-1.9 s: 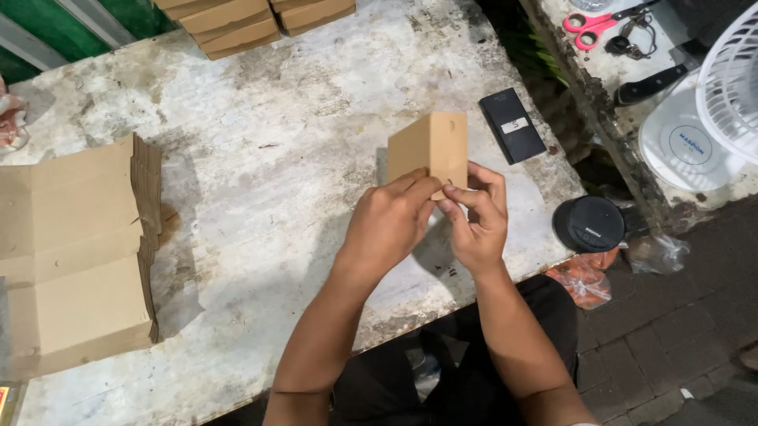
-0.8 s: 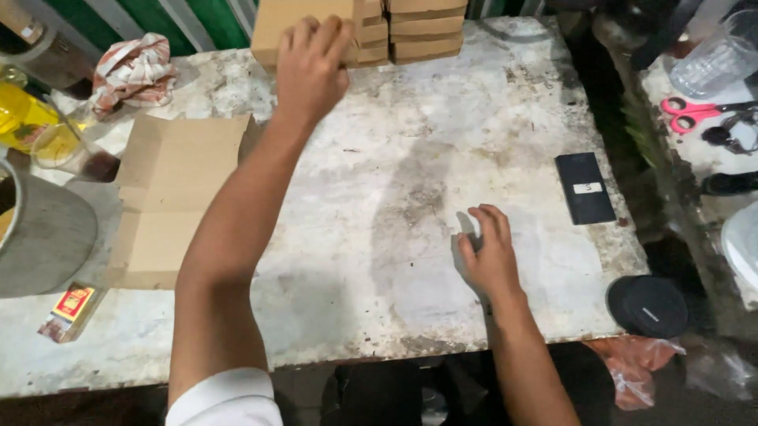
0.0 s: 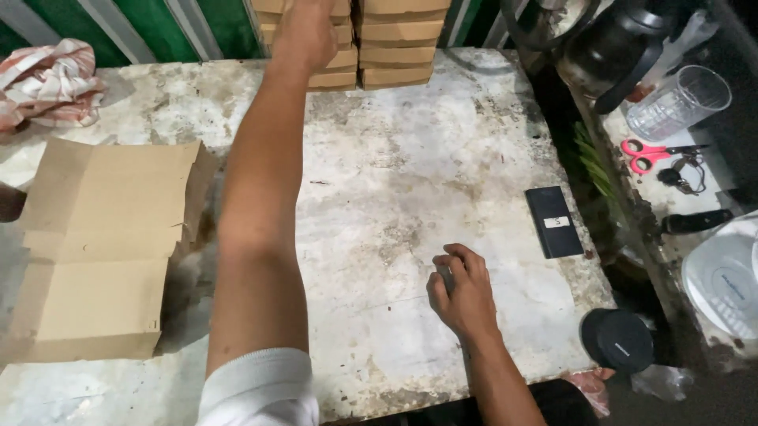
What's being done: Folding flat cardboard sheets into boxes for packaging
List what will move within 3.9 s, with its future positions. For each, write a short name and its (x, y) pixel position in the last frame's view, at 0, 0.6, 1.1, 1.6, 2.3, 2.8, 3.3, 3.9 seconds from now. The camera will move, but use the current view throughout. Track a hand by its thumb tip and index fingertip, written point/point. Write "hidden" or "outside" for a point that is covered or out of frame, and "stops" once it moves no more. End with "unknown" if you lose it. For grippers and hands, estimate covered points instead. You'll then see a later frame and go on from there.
left hand: (320, 22)/outside (256, 3)/outside (283, 15)/(248, 5) (307, 79)/(268, 70) (323, 83)/(278, 64) unknown
right hand: (438, 277)/(435, 263) (435, 279)/(433, 269) (435, 276)/(433, 267) (452, 196)/(459, 180) (421, 81)/(449, 57) unknown

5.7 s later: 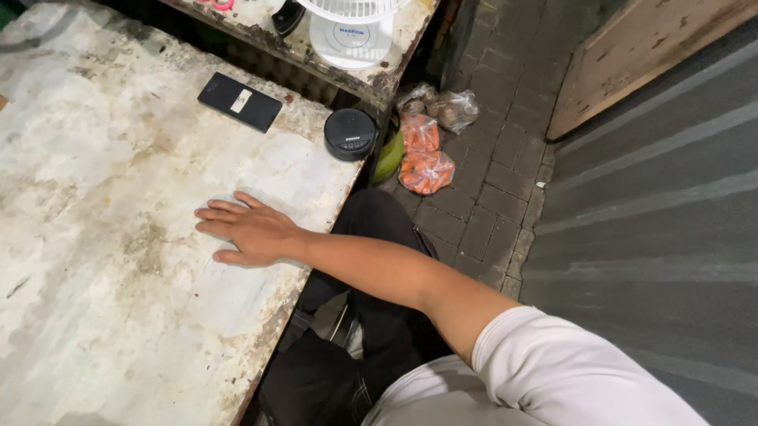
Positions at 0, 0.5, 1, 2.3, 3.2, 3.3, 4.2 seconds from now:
brown cardboard box blank: hidden hidden hidden (53, 236) (39, 282) (53, 272) (23, 257)
right hand: (213, 256)/(196, 226) (214, 257)/(199, 228) (213, 257)/(200, 232) (128, 213)/(115, 199) (147, 238)/(111, 191) (150, 250)/(116, 212) (134, 209)/(139, 205)

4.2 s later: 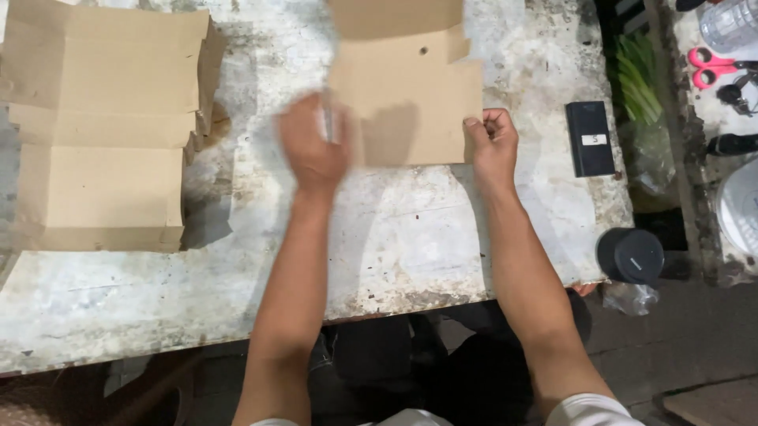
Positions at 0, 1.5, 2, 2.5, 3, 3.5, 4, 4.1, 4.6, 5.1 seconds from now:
brown cardboard box blank: (405, 77) (379, 80) (399, 79) (432, 83) (430, 67) (438, 63) (440, 64) (445, 64) (465, 66) (424, 85)
left hand: (345, 113)/(326, 100) (420, 147)/(418, 131) (419, 148)/(422, 133) (380, 118)/(350, 98) (390, 131)/(396, 132) (396, 131)/(399, 135) (414, 141)/(412, 143) (416, 143)/(414, 145) (419, 146)/(406, 156) (373, 135)/(364, 136)
right hand: (470, 122)/(475, 124) (432, 146)/(436, 150) (421, 158)/(436, 132) (489, 128)/(489, 99) (405, 173)/(413, 146) (441, 141)/(439, 146) (425, 143)/(429, 139) (427, 143)/(431, 139) (421, 159)/(418, 138) (477, 122)/(495, 100)

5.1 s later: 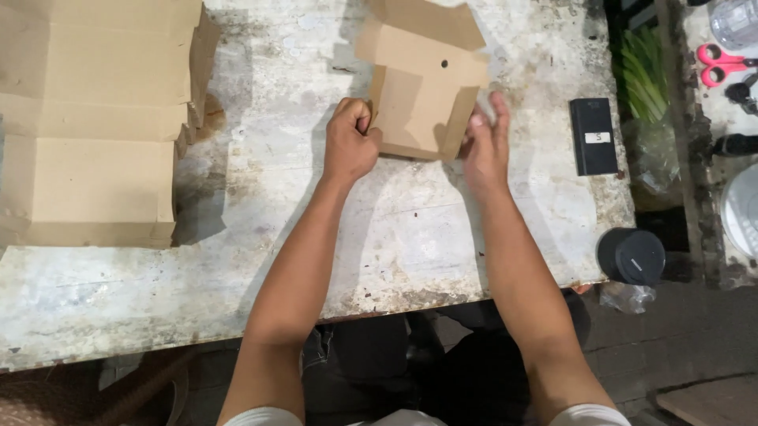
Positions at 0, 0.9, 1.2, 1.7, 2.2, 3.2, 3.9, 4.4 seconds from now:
brown cardboard box blank: (424, 80) (379, 111) (376, 111) (381, 108) (382, 107) (473, 89) (448, 103) (479, 97)
left hand: (371, 132)/(361, 134) (415, 121)/(408, 91) (412, 126)/(420, 115) (416, 146)/(422, 144) (429, 149)/(435, 149) (393, 116)/(358, 89) (424, 133)/(434, 123) (431, 145)/(434, 143)
right hand: (478, 119)/(497, 97) (411, 168)/(424, 125) (432, 138)/(434, 147) (428, 137)/(434, 147) (430, 138)/(434, 148) (488, 129)/(486, 125) (450, 147)/(458, 147) (475, 122)/(479, 139)

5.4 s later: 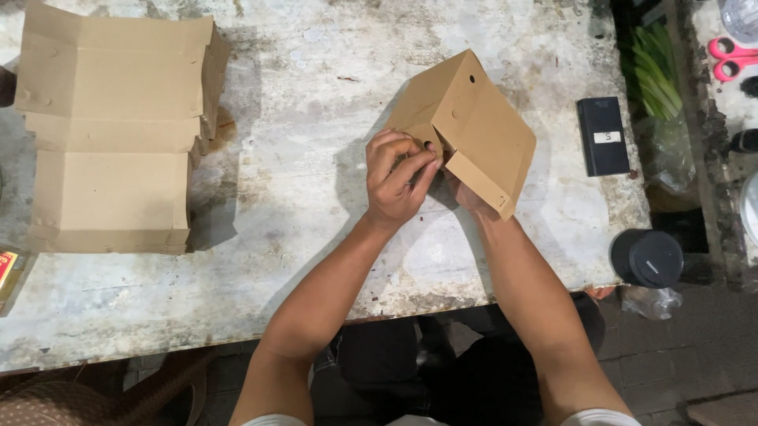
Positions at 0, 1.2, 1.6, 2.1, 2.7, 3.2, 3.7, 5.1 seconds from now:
brown cardboard box blank: (464, 128) (470, 130) (425, 119) (437, 133) (430, 144) (418, 136) (400, 133) (398, 138)
left hand: (439, 153)/(434, 154) (428, 155)/(428, 134) (391, 115)/(378, 100) (375, 122)/(404, 105) (393, 124)/(385, 122) (463, 193)/(444, 167) (446, 163)/(443, 163) (448, 167)/(450, 169)
right hand: (463, 130)/(460, 135) (487, 130)/(498, 122) (528, 120)/(506, 83) (485, 122)/(496, 103) (479, 128)/(495, 104) (445, 165)/(466, 139) (451, 166)/(455, 153) (452, 170)/(450, 162)

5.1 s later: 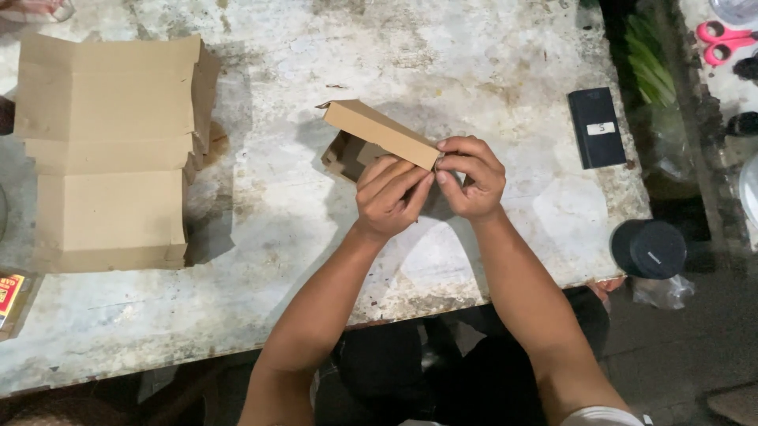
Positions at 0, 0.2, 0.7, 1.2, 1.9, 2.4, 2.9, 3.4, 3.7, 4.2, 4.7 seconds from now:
brown cardboard box blank: (381, 142) (381, 142) (383, 142) (421, 146) (437, 139) (445, 126) stops
left hand: (432, 168)/(433, 170) (431, 170)/(436, 169) (430, 174)/(437, 169) (386, 146)/(357, 125) (412, 162)/(420, 147) (432, 175)/(435, 162) (421, 166)/(423, 163) (425, 165)/(427, 162) (424, 164)/(426, 163) (419, 163)/(425, 163) (425, 166)/(427, 165)
right hand: (438, 170)/(436, 163) (435, 168)/(440, 158) (434, 170)/(439, 151) (499, 136)/(493, 125) (443, 187)/(443, 166) (450, 158)/(452, 156) (445, 159)/(443, 167) (440, 157)/(438, 165) (434, 160)/(433, 158) (435, 162)/(432, 164) (432, 163)/(431, 158)

